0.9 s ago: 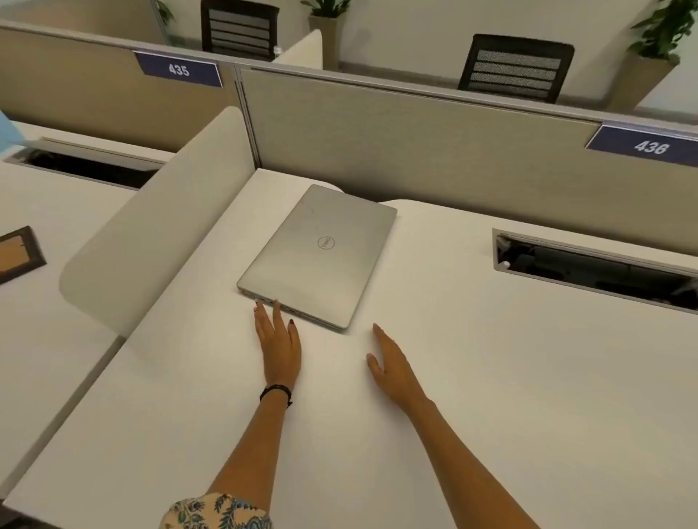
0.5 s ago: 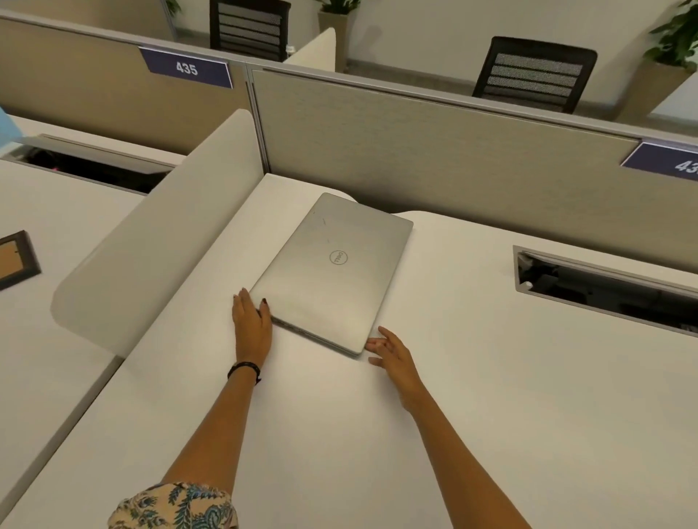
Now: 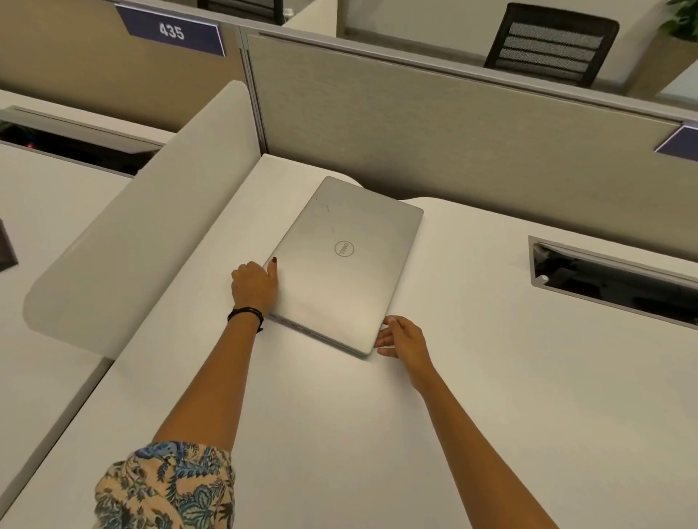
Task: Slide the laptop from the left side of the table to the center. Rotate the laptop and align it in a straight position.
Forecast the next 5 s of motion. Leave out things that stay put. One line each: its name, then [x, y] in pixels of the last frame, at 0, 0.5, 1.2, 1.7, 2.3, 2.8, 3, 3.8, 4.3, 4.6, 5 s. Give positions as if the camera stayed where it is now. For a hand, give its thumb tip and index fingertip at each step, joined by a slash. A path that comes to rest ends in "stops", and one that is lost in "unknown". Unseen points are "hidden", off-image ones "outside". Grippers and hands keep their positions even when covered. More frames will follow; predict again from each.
silver Dell laptop: [344, 252] [347, 253] [371, 272] [398, 307] [403, 308] [399, 303] [399, 303] [410, 355] [423, 416] [421, 418] [415, 405]
left hand: [270, 262]/[256, 275] [267, 257]/[262, 286] [308, 304]/[307, 327] [354, 360]/[352, 394] [361, 354]/[348, 380] [359, 319]/[331, 327] [363, 320]/[339, 339] [356, 359]/[332, 387] [350, 380]/[329, 381] [294, 429]/[296, 466] [341, 495]/outside
right hand: [392, 322]/[380, 323] [393, 315]/[386, 328] [436, 326]/[441, 353] [499, 362]/[494, 382] [508, 359]/[503, 371] [487, 339]/[491, 348] [481, 333]/[488, 342] [484, 405]/[510, 440] outside [500, 385]/[497, 388] [464, 331]/[475, 321]

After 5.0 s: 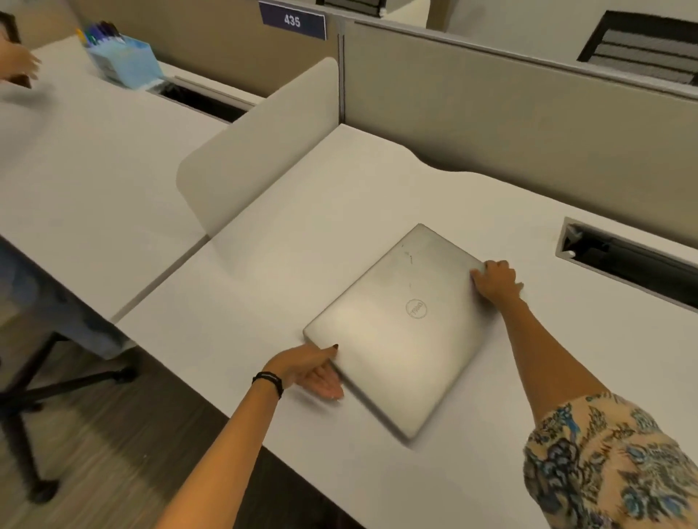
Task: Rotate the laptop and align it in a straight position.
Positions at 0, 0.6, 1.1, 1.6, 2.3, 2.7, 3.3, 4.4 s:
silver Dell laptop: [416, 311] [420, 298] [459, 281] [547, 386] [563, 451] stops
left hand: [342, 345]/[341, 383] [342, 307]/[346, 334] [367, 251]/[368, 267] [452, 313]/[430, 333] [469, 360]/[445, 380] [461, 362]/[442, 384] [456, 369]/[436, 394] [455, 437]/[455, 405]
right hand: [474, 271]/[489, 271] [489, 252]/[500, 280] [575, 281]/[567, 313] outside outside outside outside outside

